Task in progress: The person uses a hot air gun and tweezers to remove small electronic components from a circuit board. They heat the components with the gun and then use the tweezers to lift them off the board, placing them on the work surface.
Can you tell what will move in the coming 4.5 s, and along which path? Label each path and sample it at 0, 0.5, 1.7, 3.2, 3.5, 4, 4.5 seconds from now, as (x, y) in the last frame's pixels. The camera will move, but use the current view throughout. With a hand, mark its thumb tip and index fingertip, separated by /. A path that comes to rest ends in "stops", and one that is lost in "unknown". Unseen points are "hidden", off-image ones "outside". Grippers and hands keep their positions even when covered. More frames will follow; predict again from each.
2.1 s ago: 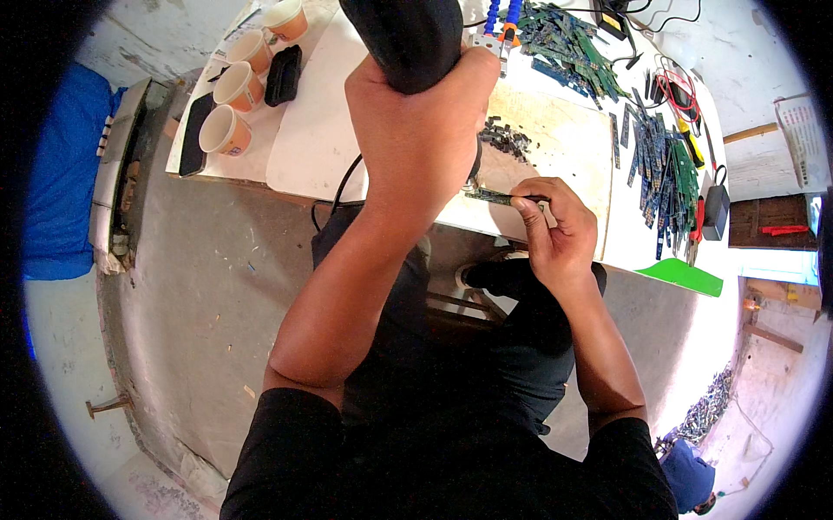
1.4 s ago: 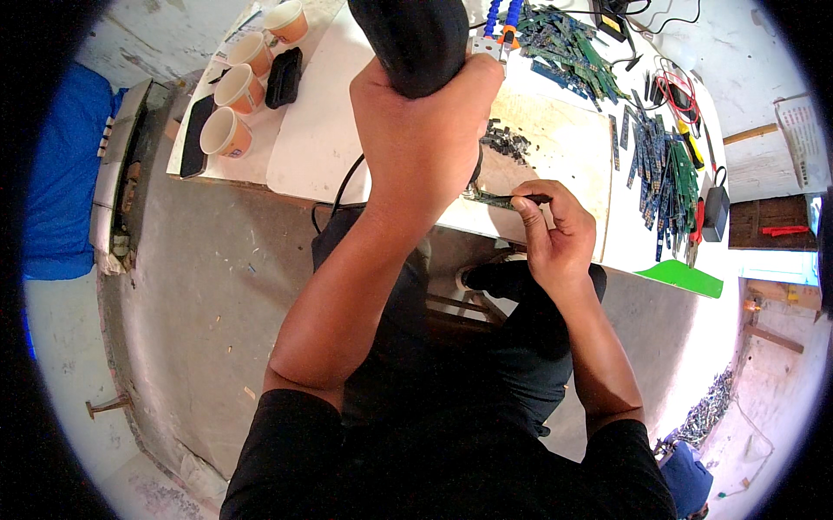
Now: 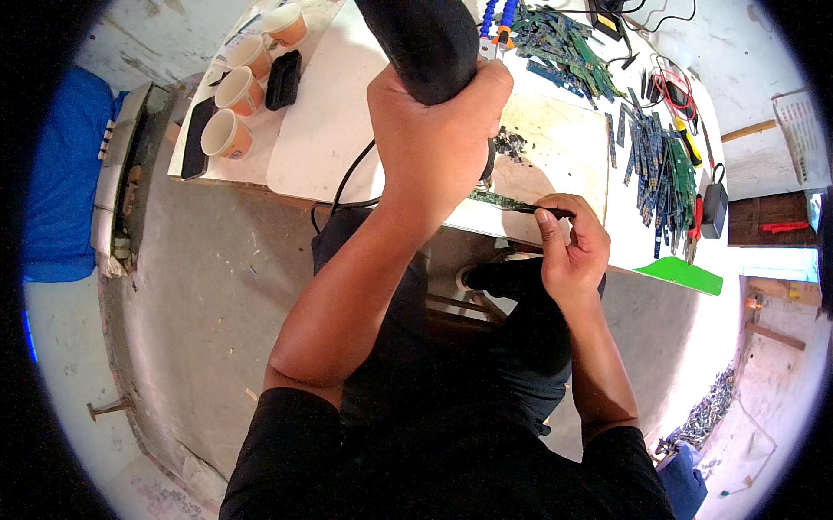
black hot air gun: (435, 68) (437, 67) (433, 70) (404, 66) (403, 66) (406, 67) (416, 65)
black tweezers: (538, 209) (545, 212) (516, 203) (511, 198) stops
left hand: (499, 75)/(493, 81) (497, 78)/(492, 85) (494, 80)/(488, 90) (472, 69)/(460, 81) (472, 67)/(460, 78) (475, 66)/(462, 76) (478, 70)/(469, 80)
right hand: (542, 211)/(546, 205) (549, 214)/(552, 209) (523, 208)/(525, 201) (519, 202)/(522, 195) unknown

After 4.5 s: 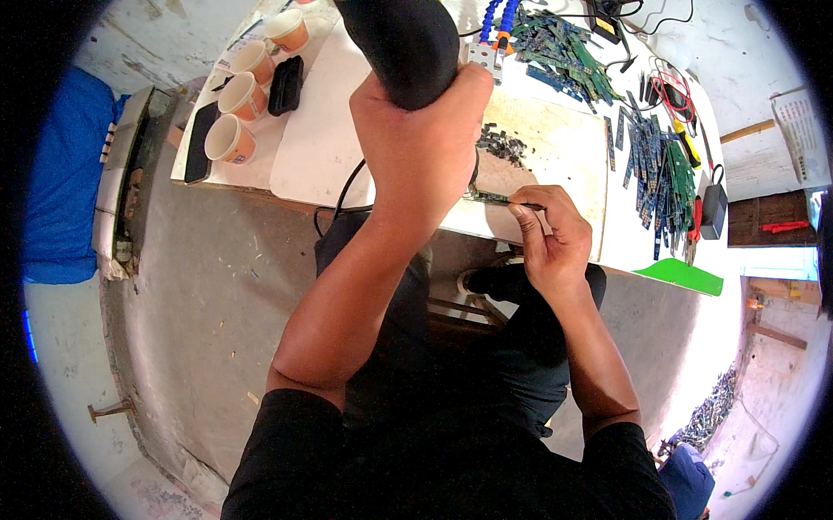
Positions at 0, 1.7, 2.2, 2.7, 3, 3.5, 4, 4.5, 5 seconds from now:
black tweezers: (510, 201) (505, 201) (511, 199) (514, 195) (511, 195) (506, 192) (504, 189) (545, 187) (584, 201)
left hand: (477, 77)/(468, 87) (470, 75)/(461, 83) (467, 75)/(459, 84) (474, 78)/(469, 86) (473, 80)/(465, 87) (469, 77)/(462, 88) (465, 74)/(457, 86) (479, 79)/(468, 80) (500, 87)/(488, 88)
right hand: (517, 206)/(520, 200) (513, 206)/(515, 199) (521, 201)/(524, 194) (523, 198)/(524, 191) (519, 199)/(522, 192) (515, 198)/(519, 190) (514, 193)/(518, 183) (552, 192)/(555, 185) (591, 208)/(591, 203)

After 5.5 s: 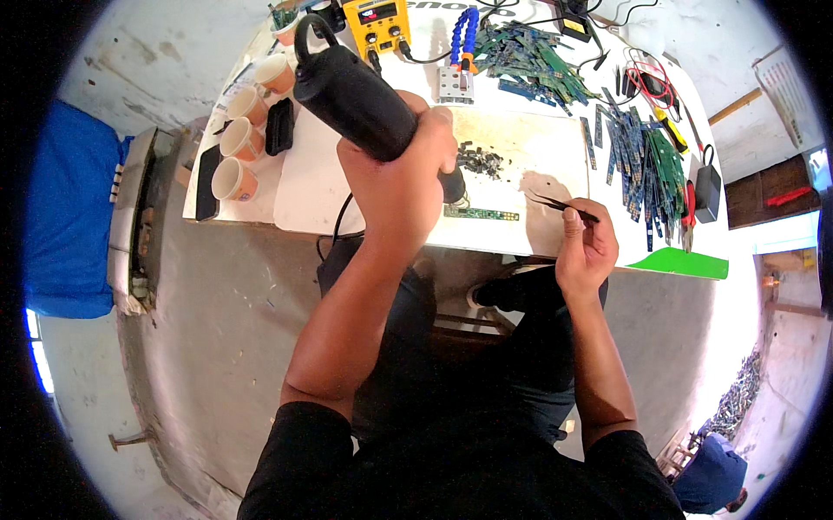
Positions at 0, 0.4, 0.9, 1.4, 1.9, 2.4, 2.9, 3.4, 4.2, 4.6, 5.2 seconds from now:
black hot air gun: (377, 123) (378, 121) (378, 117) (384, 121) (389, 120) (387, 117) (383, 118) (384, 117) (388, 119) (365, 120) (397, 124)
black tweezers: (565, 207) (564, 207) (563, 207) (562, 206) (525, 214) (497, 209) (498, 207) (496, 206) (492, 207) (510, 182) (550, 202)
left hand: (442, 113)/(428, 122) (445, 117)/(433, 120) (444, 113)/(435, 127) (452, 115)/(441, 132) (453, 118)/(439, 122) (450, 114)/(442, 131) (445, 115)/(433, 119) (446, 115)/(434, 119) (447, 115)/(442, 126) (430, 108)/(419, 118) (459, 120)/(450, 130)
right hand: (570, 212)/(571, 207) (570, 212)/(570, 207) (569, 212)/(570, 206) (566, 210)/(568, 206) (531, 216)/(532, 211) (504, 212)/(506, 206) (504, 210)/(506, 205) (503, 208)/(504, 203) (502, 210)/(501, 205) (517, 190)/(516, 183) (555, 205)/(558, 199)

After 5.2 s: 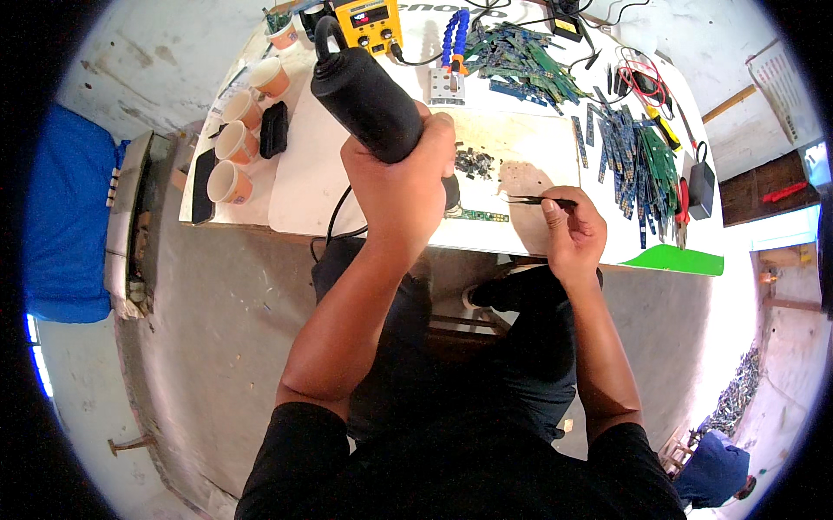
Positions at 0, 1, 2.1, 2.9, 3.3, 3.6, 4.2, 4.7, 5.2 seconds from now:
black hot air gun: (385, 125) (379, 125) (375, 124) (387, 133) (393, 133) (391, 133) (405, 142) (394, 132) (394, 132)
black tweezers: (541, 200) (497, 212) (495, 209) (539, 204) (543, 201) (547, 200) (539, 208) stops
left hand: (447, 120)/(438, 130) (441, 119)/(429, 123) (437, 118)/(428, 123) (453, 126)/(440, 131) (457, 130)/(443, 132) (454, 129)/(441, 131) (464, 139)/(450, 141) stops
right hand: (546, 203)/(549, 197) (505, 214)/(505, 211) (502, 211)/(503, 209) (546, 204)/(547, 200) (549, 203)/(551, 200) (552, 202)/(554, 197) (545, 209)/(544, 206) stops

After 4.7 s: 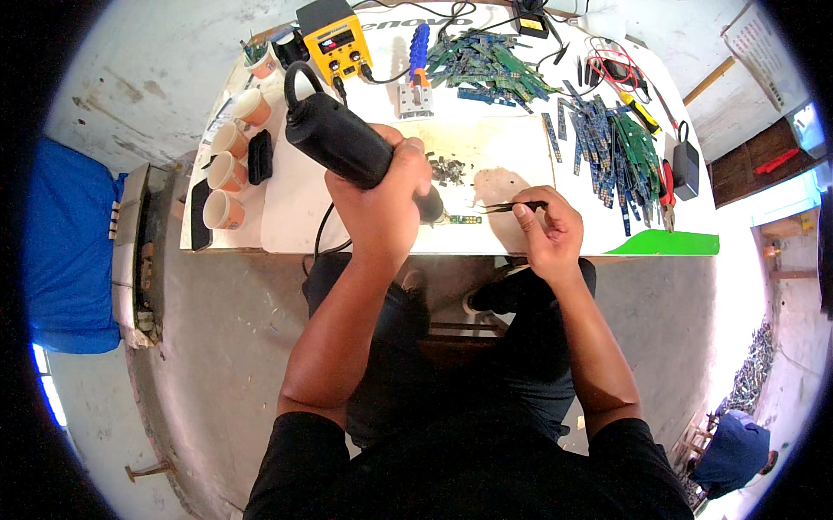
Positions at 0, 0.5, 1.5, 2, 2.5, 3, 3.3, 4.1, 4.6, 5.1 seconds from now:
black hot air gun: (355, 152) (355, 152) (380, 164) (381, 163) (359, 155) (356, 152) stops
black tweezers: (514, 207) (513, 206) (515, 205) (516, 206) (485, 215) stops
left hand: (414, 146)/(403, 151) (416, 147)/(405, 151) (443, 159)/(424, 155) (442, 155)/(424, 156) (419, 149)/(407, 149) (417, 144)/(405, 147) stops
right hand: (519, 206)/(518, 203) (518, 206)/(519, 203) (519, 205)/(520, 202) (519, 206)/(520, 202) (494, 220)/(494, 215) (491, 214)/(493, 211) stops

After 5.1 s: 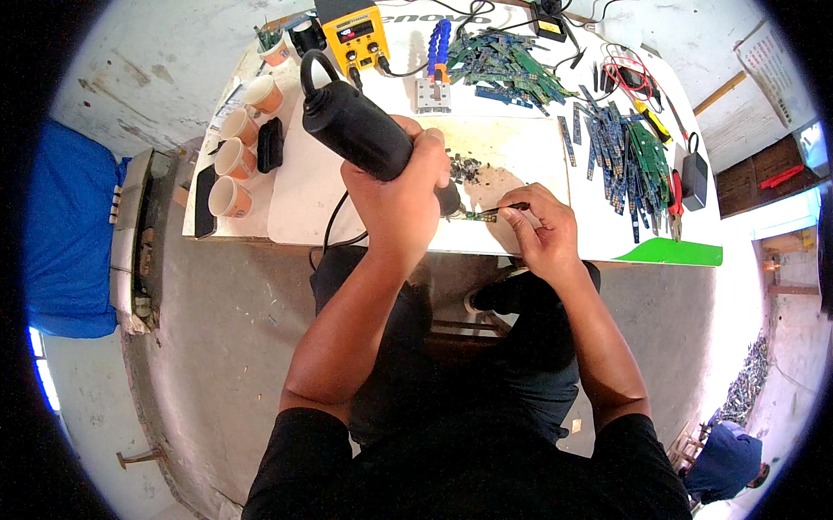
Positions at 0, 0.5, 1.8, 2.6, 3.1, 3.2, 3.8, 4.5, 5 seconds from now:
black hot air gun: (375, 143) (374, 143) (368, 140) (357, 144) (376, 150) (374, 149) (380, 154) (392, 156) (371, 159)
black tweezers: (498, 209) (498, 209) (496, 210) (511, 181) (552, 196) stops
left hand: (436, 135)/(424, 140) (435, 134)/(421, 140) (429, 132)/(415, 137) (415, 128)/(405, 131) (437, 137)/(424, 138) (436, 137)/(421, 140) (441, 146)/(429, 151) (452, 151)/(441, 154) (429, 142)/(416, 144)
right hand: (506, 212)/(506, 209) (505, 211)/(505, 208) (506, 212)/(505, 208) (516, 184)/(516, 178) (558, 198)/(558, 194) stops

